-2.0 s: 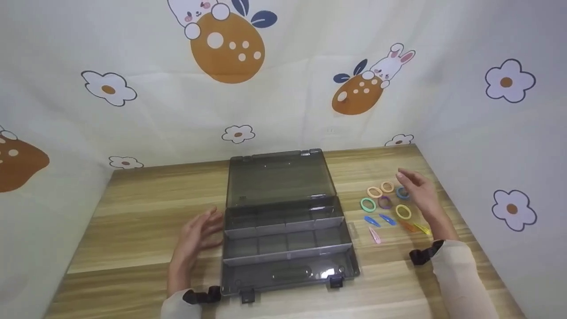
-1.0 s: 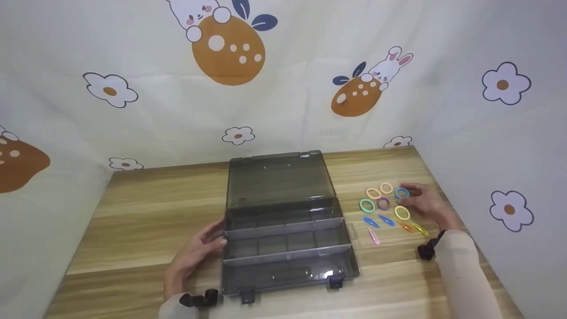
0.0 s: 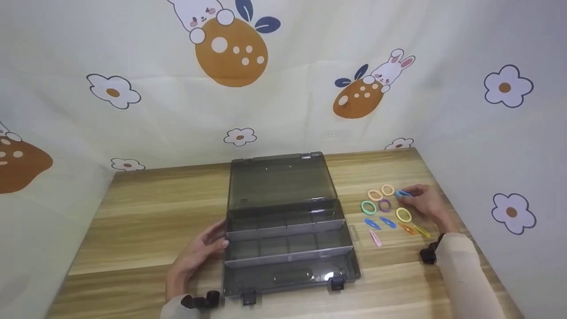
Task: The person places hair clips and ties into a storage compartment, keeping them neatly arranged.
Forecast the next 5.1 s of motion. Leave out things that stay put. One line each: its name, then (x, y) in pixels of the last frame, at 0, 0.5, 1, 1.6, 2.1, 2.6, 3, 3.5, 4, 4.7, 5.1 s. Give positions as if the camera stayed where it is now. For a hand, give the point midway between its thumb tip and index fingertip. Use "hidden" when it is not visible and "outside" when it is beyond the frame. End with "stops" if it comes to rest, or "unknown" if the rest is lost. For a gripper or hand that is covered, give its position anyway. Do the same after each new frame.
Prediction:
blue hair tie: (403, 194) (398, 178) (374, 165) (323, 165) (282, 175) (259, 198) (249, 211) (242, 220) (241, 219) (239, 226) (239, 226)
right hand: (396, 198) (392, 182) (369, 168) (316, 169) (277, 180) (253, 203) (243, 216) (238, 226) (236, 224) (244, 211) (270, 206)

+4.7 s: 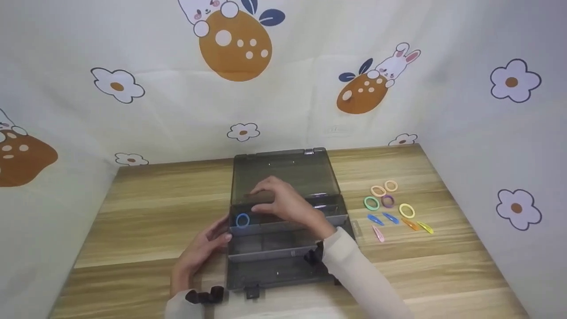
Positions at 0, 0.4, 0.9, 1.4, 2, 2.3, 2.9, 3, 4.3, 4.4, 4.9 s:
yellow hair tie: (407, 211) (407, 211) (407, 211) (407, 211) (407, 211) (407, 211) (407, 211) (407, 211) (405, 204) (404, 202) (395, 188)
right hand: (248, 206) (273, 200) (317, 192) (353, 194) (398, 190) (403, 198) (402, 210) (402, 211) (400, 209) (401, 207) (391, 192)

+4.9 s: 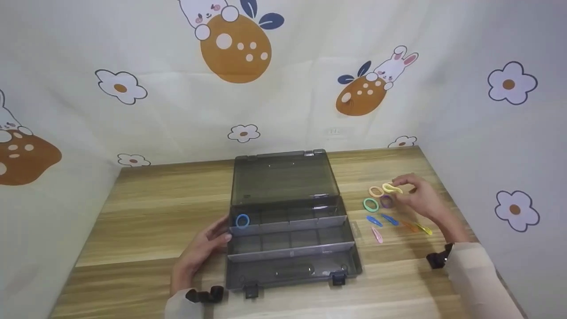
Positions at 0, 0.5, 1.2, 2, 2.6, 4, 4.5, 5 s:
yellow hair tie: (392, 189) (368, 182) (329, 181) (284, 187) (260, 199) (257, 220) stops
right hand: (390, 194) (364, 187) (326, 186) (282, 191) (258, 203) (252, 214) (261, 206) (298, 191)

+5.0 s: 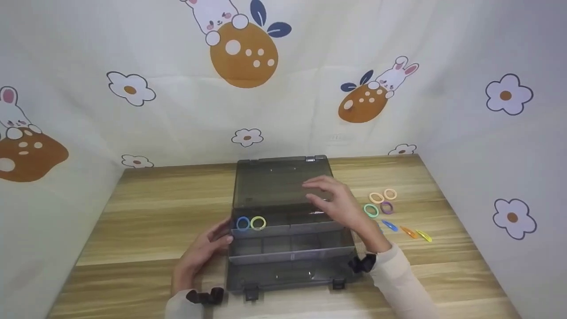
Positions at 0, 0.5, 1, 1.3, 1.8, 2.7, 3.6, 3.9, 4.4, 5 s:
green hair tie: (370, 210) (370, 210) (370, 210) (370, 210) (370, 210) (370, 210) (369, 213) (366, 211) (349, 206) (315, 203)
right hand: (301, 194) (345, 191) (367, 200) (368, 206) (366, 211) (366, 214) (364, 214) (361, 211) (345, 206) (310, 202)

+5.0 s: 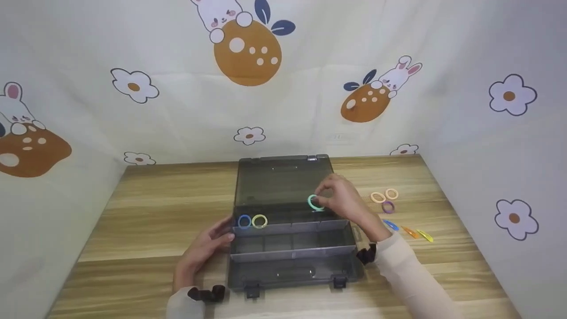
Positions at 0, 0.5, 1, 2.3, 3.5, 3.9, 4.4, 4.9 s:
green hair tie: (316, 202) (295, 209) (280, 209) (275, 224) stops
right hand: (311, 201) (289, 207) (276, 209) (280, 206) (342, 198) (359, 195) (366, 196) (370, 198)

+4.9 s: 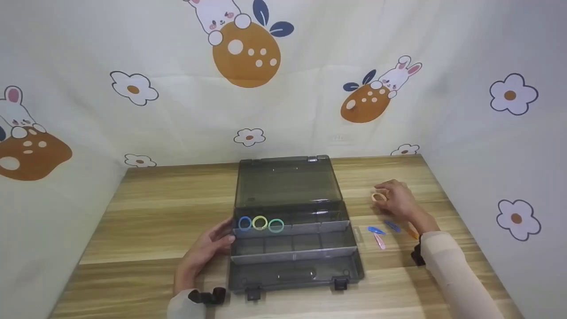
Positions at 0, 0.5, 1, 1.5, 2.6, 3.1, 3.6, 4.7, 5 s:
peach hair tie: (379, 198) (379, 198) (377, 198) (374, 201) (343, 194) (324, 197) (303, 209) (292, 221) (292, 222)
right hand: (371, 199) (374, 202) (373, 202) (372, 201) (341, 192) (322, 197) (299, 207) (291, 219) (290, 219)

